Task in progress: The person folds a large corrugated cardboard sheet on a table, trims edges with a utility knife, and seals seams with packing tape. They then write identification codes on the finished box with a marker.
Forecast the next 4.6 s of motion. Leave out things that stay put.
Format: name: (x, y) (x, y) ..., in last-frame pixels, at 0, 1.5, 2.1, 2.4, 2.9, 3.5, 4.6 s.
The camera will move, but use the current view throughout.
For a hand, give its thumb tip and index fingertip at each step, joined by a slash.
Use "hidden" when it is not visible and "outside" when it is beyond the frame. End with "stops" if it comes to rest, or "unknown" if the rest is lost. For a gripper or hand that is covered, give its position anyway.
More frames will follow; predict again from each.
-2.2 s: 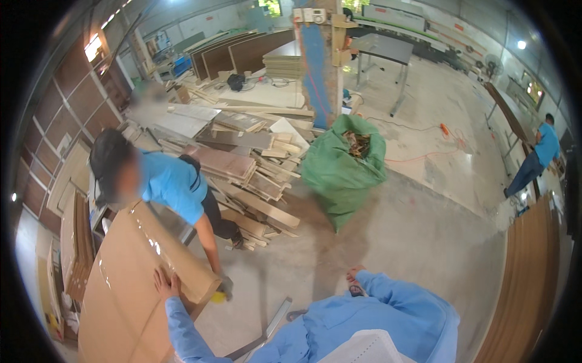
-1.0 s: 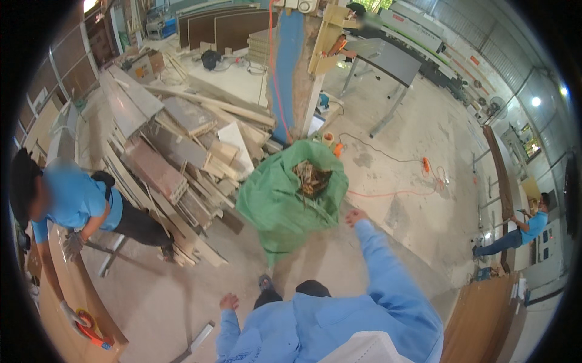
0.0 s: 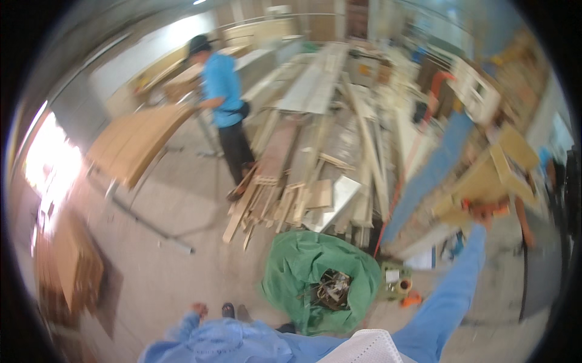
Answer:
blue and white marker pen: hidden (182, 262) (159, 208) (151, 180) (157, 155) (160, 158) (161, 153)
small blue marker cap: hidden hidden (144, 274) (121, 201) (138, 157) stops
left hand: (206, 303)/(208, 309) (178, 275)/(185, 282) (144, 271)/(148, 275) (122, 200)/(122, 201) (139, 157)/(138, 158) stops
right hand: (475, 208)/(478, 205) (176, 260)/(180, 267) (155, 204)/(159, 203) (148, 181)/(150, 179) (154, 156)/(154, 154) (156, 160)/(157, 158) (158, 153)/(159, 152)

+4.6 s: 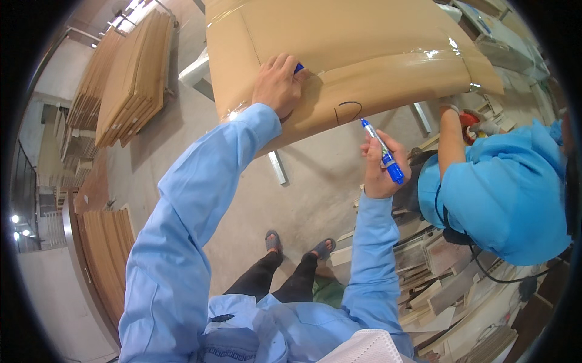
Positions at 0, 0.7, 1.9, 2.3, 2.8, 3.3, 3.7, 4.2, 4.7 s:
blue and white marker pen: (383, 152) (403, 135) (435, 112) (445, 124) (429, 120) (430, 113) (433, 117) (423, 120) (449, 112)
left hand: (307, 69)/(296, 68) (304, 70)/(293, 69) (298, 69)/(289, 70) stops
right hand: (372, 139)/(378, 132) (393, 123)/(396, 119) (431, 102)/(430, 100) (441, 111)/(440, 109) (420, 108)/(422, 106) (425, 104)/(426, 103) (426, 108)/(428, 105) (421, 117)/(422, 112) (445, 104)/(445, 102)

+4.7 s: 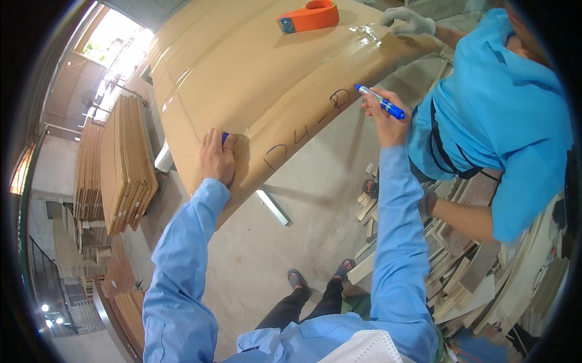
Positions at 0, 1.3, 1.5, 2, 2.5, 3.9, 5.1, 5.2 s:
blue and white marker pen: (381, 101) (398, 100) (396, 91) (401, 102) (196, 103) (123, 88) (174, 22) (172, 24)
small blue marker cap: (225, 137) (224, 140) (223, 140) (227, 140) (239, 155) hidden hidden (162, 30)
left hand: (230, 136)/(226, 137) (229, 138)/(224, 140) (229, 138)/(224, 140) (232, 138)/(227, 139) (241, 160)/(234, 153) (155, 184)/(154, 185) (155, 51)/(155, 53) (163, 29)/(163, 31)
right hand: (372, 97)/(374, 93) (391, 91)/(392, 88) (388, 83)/(390, 81) (397, 93)/(394, 90) (185, 102)/(195, 88) (121, 89)/(124, 87) (173, 20)/(176, 21) (172, 22)/(175, 22)

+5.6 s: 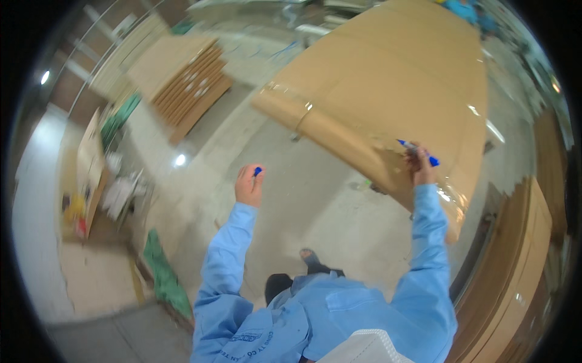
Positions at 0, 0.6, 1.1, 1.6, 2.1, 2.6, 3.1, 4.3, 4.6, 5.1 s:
blue and white marker pen: (419, 152) (311, 181) (315, 165) (330, 162) (339, 169) (348, 175) (359, 190) (361, 194) (374, 193) (395, 206)
small blue marker cap: (257, 171) (328, 108) (329, 105) (328, 105) (326, 103) (325, 103) (323, 102) stops
left hand: (261, 172)/(260, 169) (327, 112)/(325, 108) (330, 108)/(327, 105) (330, 107)/(326, 105) (328, 106)/(325, 103) (328, 106)/(324, 104) (326, 105)/(324, 103) stops
right hand: (421, 147)/(413, 143) (310, 175)/(317, 171) (315, 157)/(320, 156) (329, 154)/(335, 152) (338, 161)/(344, 159) (347, 165)/(352, 165) (359, 181)/(365, 182) (365, 186)/(370, 186) (375, 184)/(381, 185) (394, 197)/(397, 197)

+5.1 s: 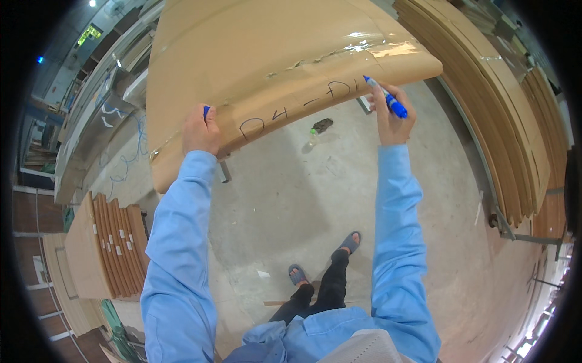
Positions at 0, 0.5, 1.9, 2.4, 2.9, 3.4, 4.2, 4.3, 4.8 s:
blue and white marker pen: (387, 97) (394, 99) (418, 170) (416, 94) (405, 87) (416, 83) (216, 36) (234, 41) (248, 35)
small blue marker cap: (206, 113) (205, 112) (207, 116) (200, 123) (198, 124) (204, 123) (217, 122) (216, 122) (213, 125)
left hand: (212, 108)/(208, 112) (211, 108)/(206, 111) (210, 113)/(206, 114) (204, 119)/(200, 121) (203, 120)/(200, 122) (208, 119)/(204, 122) (223, 123)/(215, 122) (221, 122)/(213, 122) (218, 122)/(211, 123)
right hand: (376, 91)/(377, 89) (382, 89)/(385, 89) (413, 161)/(413, 160) (411, 92)/(411, 87) (396, 82)/(397, 79) (408, 78)/(405, 73) (211, 37)/(216, 38) (223, 44)/(228, 44) (235, 38)/(237, 38)

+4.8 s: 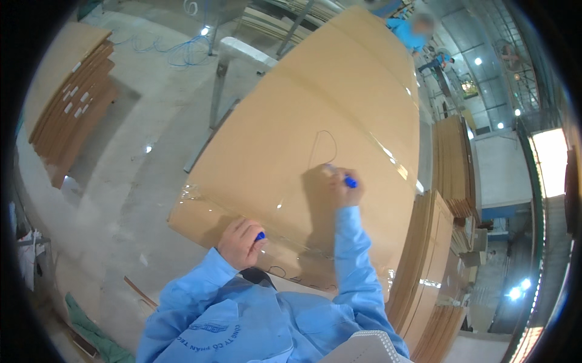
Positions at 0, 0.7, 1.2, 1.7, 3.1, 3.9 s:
blue and white marker pen: (342, 177) (372, 163) (351, 166) (357, 171) (356, 195) (378, 188)
small blue marker cap: (260, 237) (255, 232) (253, 233) (252, 232) (249, 234) (251, 237)
right hand: (335, 166)/(335, 166) (370, 155)/(369, 155) (347, 160)/(346, 164) (355, 164)/(354, 165) (355, 187)/(353, 190) (376, 179)/(374, 181)

